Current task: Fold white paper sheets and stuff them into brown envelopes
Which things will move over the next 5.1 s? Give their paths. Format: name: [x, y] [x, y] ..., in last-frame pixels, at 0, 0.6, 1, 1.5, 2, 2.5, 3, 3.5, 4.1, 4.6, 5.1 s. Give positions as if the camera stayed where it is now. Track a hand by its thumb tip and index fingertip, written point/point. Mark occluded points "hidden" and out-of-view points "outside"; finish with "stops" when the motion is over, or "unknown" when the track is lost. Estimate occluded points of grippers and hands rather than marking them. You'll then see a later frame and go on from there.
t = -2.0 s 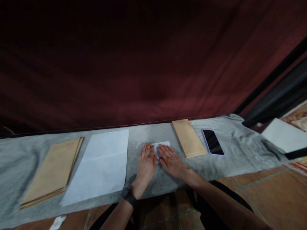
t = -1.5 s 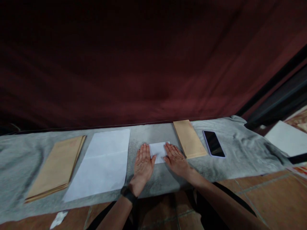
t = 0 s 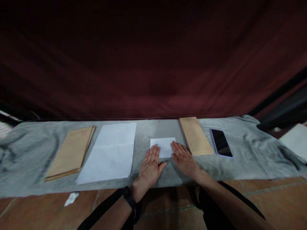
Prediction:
folded white paper: [163, 148] [164, 149] [163, 147] [163, 146] [164, 147] [163, 147] [162, 148] [163, 149] [164, 139] [170, 144] [165, 148]
left hand: [165, 164]/[159, 149] [167, 166]/[164, 151] [165, 161]/[161, 150] [163, 151]/[161, 142] [157, 148]/[154, 139] [156, 149]/[152, 140] [152, 145]/[150, 137] [153, 145]/[150, 138] [154, 142]/[155, 139] [160, 146]/[158, 150] [157, 149]/[158, 153]
right hand: [174, 155]/[171, 144] [166, 160]/[163, 148] [168, 157]/[165, 146] [167, 153]/[164, 144] [169, 150]/[168, 140] [169, 151]/[169, 140] [163, 159]/[163, 147] [163, 160]/[162, 148] [175, 141]/[171, 139] [177, 137]/[173, 135] [168, 145]/[163, 140]

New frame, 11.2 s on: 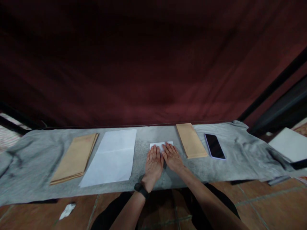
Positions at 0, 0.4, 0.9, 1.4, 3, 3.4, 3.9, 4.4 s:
brown envelope: [76, 157] [76, 157] [76, 157] [76, 157] hidden [124, 149] [129, 146] [129, 146]
left hand: [160, 158]/[158, 148] [158, 157]/[155, 147] [157, 157]/[152, 148] [132, 151]/[125, 143] unknown
right hand: [164, 153]/[163, 146] [166, 153]/[166, 145] [168, 153]/[169, 144] [168, 154]/[169, 145] [168, 153]/[169, 145] [168, 153]/[168, 145] [168, 153]/[168, 144] [163, 158]/[161, 149]

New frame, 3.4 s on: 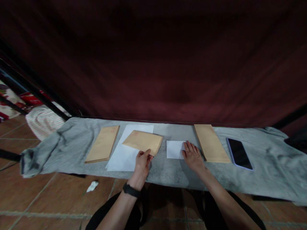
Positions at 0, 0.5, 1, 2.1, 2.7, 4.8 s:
brown envelope: [143, 142] [150, 138] stops
left hand: [151, 149]/[145, 154] [172, 158]/[175, 162] [178, 162]/[176, 150] [178, 162]/[171, 150] [176, 163]/[173, 153] [129, 142]/[121, 138]
right hand: [184, 151]/[184, 143] [184, 151]/[184, 143] [179, 155]/[177, 146] [186, 153]/[186, 144] [179, 156]/[180, 147] [180, 155]/[181, 146]

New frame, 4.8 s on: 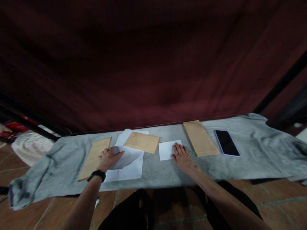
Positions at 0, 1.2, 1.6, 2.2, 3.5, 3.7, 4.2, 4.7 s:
stack of brown envelopes: [94, 158] hidden [112, 162] stops

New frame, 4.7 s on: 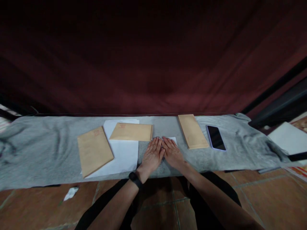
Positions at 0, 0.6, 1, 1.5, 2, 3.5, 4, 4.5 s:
left hand: [163, 151]/[161, 140] [161, 155]/[156, 144] [161, 156]/[156, 145] [160, 158]/[160, 147] [161, 163]/[155, 150] [151, 159]/[158, 154] [155, 145]/[155, 147] [155, 150]/[155, 136]
right hand: [164, 150]/[161, 141] [169, 149]/[170, 139] [172, 150]/[172, 140] [168, 154]/[166, 144] [173, 152]/[173, 142] [177, 156]/[173, 148] [184, 141]/[181, 142] [180, 139]/[177, 137]

